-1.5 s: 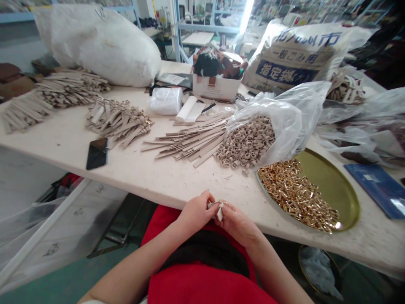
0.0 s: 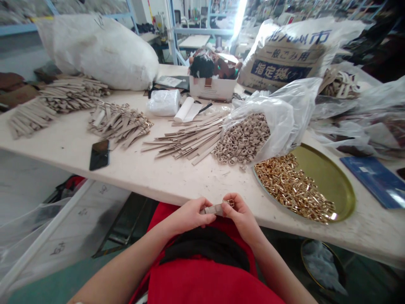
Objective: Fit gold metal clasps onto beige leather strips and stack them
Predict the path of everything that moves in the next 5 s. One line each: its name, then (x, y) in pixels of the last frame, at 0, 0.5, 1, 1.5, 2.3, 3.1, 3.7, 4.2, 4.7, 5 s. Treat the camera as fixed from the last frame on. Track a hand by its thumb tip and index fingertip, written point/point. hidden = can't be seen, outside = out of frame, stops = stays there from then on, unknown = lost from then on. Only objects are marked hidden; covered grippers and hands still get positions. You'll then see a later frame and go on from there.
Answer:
beige leather strip with gold clasp: (211, 210) (211, 212) (211, 224) (214, 228) (210, 177) stops
beige leather strip: hidden hidden hidden hidden (205, 147) (201, 209) (204, 208) (202, 210) (213, 197) (216, 195)
small beige leather loop: hidden hidden hidden hidden hidden (248, 165) (228, 179) (225, 186) (222, 190) (222, 190)
left hand: (216, 218)/(215, 213) (218, 216)/(217, 219) (215, 230)/(215, 227) (222, 231)/(213, 237) (195, 158)/(195, 159) (219, 195)/(217, 198) (219, 188)/(220, 192) (215, 196)/(218, 201) (217, 195)/(220, 200) (219, 194)/(219, 202)
right hand: (222, 203)/(224, 201) (219, 212)/(218, 210) (217, 226)/(214, 228) (223, 226)/(219, 221) (229, 181)/(228, 176) (249, 168)/(248, 167) (230, 178)/(225, 178) (229, 184)/(226, 186) (230, 185)/(222, 183) (227, 187)/(225, 178)

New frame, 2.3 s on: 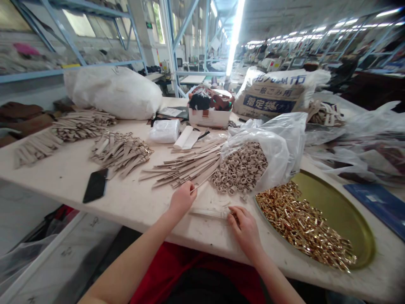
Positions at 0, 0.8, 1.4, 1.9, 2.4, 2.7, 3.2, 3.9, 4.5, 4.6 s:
beige leather strip: (204, 177) (200, 258) (203, 254) (201, 257) (214, 239) (216, 235) (219, 239) (221, 236) (220, 227) (222, 222)
gold metal clasp: hidden hidden hidden hidden hidden hidden hidden hidden (256, 213) (241, 223)
small beige leather loop: hidden (249, 197) (229, 215) (226, 225) (223, 230) (223, 230) (225, 233) hidden hidden hidden
left hand: (194, 190)/(194, 190) (220, 240)/(218, 242) (220, 229)/(221, 233) (216, 238)/(219, 243) (218, 238)/(221, 243) (220, 236)/(220, 246) (225, 239)/(225, 249) (218, 236)/(221, 228) (223, 229)/(222, 235) (227, 228)/(226, 230)
right hand: (230, 215)/(229, 209) (251, 201)/(249, 199) (231, 216)/(226, 214) (231, 224)/(227, 224) (231, 224)/(223, 220) (229, 226)/(226, 213) (234, 227)/(233, 210) (222, 239)/(221, 240) (258, 215)/(261, 217) (244, 224)/(248, 227)

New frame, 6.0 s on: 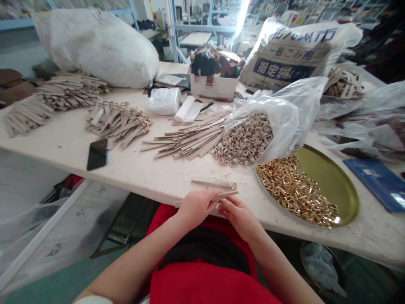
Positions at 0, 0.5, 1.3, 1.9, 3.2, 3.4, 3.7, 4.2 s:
beige leather strip: (207, 199) (207, 203) (211, 204) (216, 200) (209, 189) (210, 193) (212, 196) (209, 201)
gold metal clasp: (220, 203) (223, 194) (213, 206) (211, 201) hidden hidden hidden (208, 197)
small beige leather loop: hidden hidden hidden hidden (222, 185) (221, 188) (218, 193) (217, 200)
left hand: (218, 202)/(220, 197) (209, 204)/(208, 213) (215, 204)/(211, 210) (222, 204)/(211, 208) (213, 191)/(215, 193) (214, 194)/(216, 195) (217, 199)/(218, 203) (216, 201)/(213, 196)
right hand: (221, 202)/(217, 195) (227, 196)/(226, 189) (219, 201)/(217, 204) (219, 202)/(221, 204) (221, 189)/(223, 187) (225, 188)/(226, 190) (218, 195)/(219, 193) (222, 198)/(217, 199)

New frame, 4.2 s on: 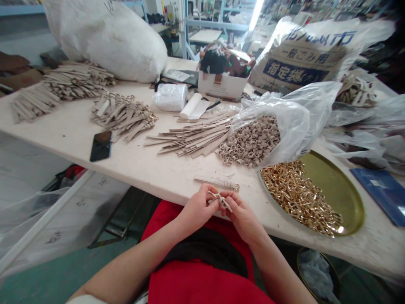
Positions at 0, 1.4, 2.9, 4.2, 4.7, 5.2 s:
beige leather strip: (213, 200) (216, 216) (217, 211) (220, 205) (222, 201) (222, 201)
gold metal clasp: (212, 196) (230, 221) (231, 210) (236, 205) (238, 205) (235, 205)
small beige leather loop: (221, 200) hidden (222, 211) hidden (226, 202) hidden
left hand: (220, 201)/(218, 195) (220, 225)/(224, 218) (222, 212)/(217, 220) (225, 207)/(219, 214) (225, 206)/(221, 213) (224, 206)/(224, 214)
right hand: (227, 198)/(221, 199) (222, 221)/(220, 221) (225, 211)/(222, 208) (229, 202)/(224, 200) stops

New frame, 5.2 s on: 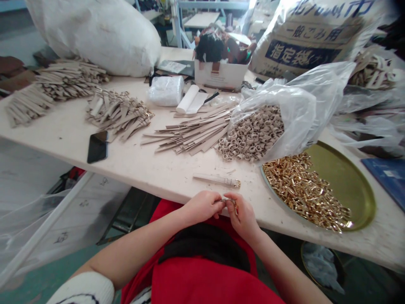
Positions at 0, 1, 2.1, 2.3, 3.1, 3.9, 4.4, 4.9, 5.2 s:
beige leather strip: (221, 201) (209, 180) stops
beige leather strip: hidden (214, 139) (208, 222) (210, 221) (215, 227) (221, 204) (224, 199) (224, 193) (223, 195)
gold metal clasp: (235, 205) (230, 185) (236, 183) stops
small beige leather loop: hidden hidden (240, 160) (240, 163) (235, 193) (227, 201) hidden hidden hidden
left hand: (223, 205)/(224, 213) (211, 147)/(207, 145) (218, 208)/(223, 197) (219, 206)/(224, 195) (223, 216)/(231, 203) (224, 202)/(224, 213) (225, 198)/(227, 195) (222, 196)/(221, 204) (227, 199)/(225, 202)
right hand: (228, 203)/(224, 197) (224, 185)/(231, 176) (241, 163)/(239, 162) (242, 167)/(241, 163) (238, 191)/(233, 188) (228, 203)/(228, 197) (227, 204)/(228, 194) (271, 178)/(276, 181) (271, 176)/(275, 180)

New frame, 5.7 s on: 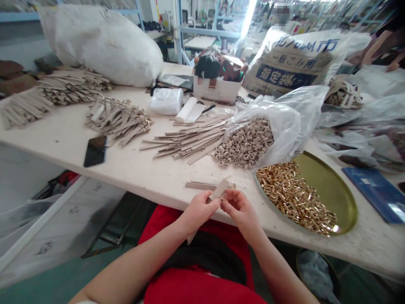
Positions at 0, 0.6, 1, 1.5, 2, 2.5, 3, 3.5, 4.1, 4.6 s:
beige leather strip: (208, 203) (218, 198) (216, 204) (219, 208) (220, 211) (219, 198) (215, 191) (211, 194) (211, 197) (209, 208)
gold metal clasp: (223, 198) (220, 198) (217, 203) (219, 207) (223, 210) (215, 199) hidden hidden (206, 196) (204, 207)
small beige leather loop: hidden hidden hidden hidden hidden hidden (236, 162) (224, 190) (216, 197) (217, 209)
left hand: (223, 200)/(221, 202) (219, 204)/(221, 205) (222, 205)/(219, 210) (226, 211)/(221, 217) (227, 215)/(220, 220) (224, 201)/(217, 205) (218, 190)/(220, 193) (214, 194)/(214, 202) (211, 201)/(210, 195) (217, 209)/(212, 210)
right hand: (222, 203)/(224, 197) (225, 198)/(222, 194) (226, 201)/(222, 202) (227, 206)/(223, 209) (227, 208)/(226, 213) (223, 198)/(224, 201) (239, 164)/(238, 167) (224, 188)/(226, 191) (230, 191)/(220, 196) (221, 206)/(221, 213)

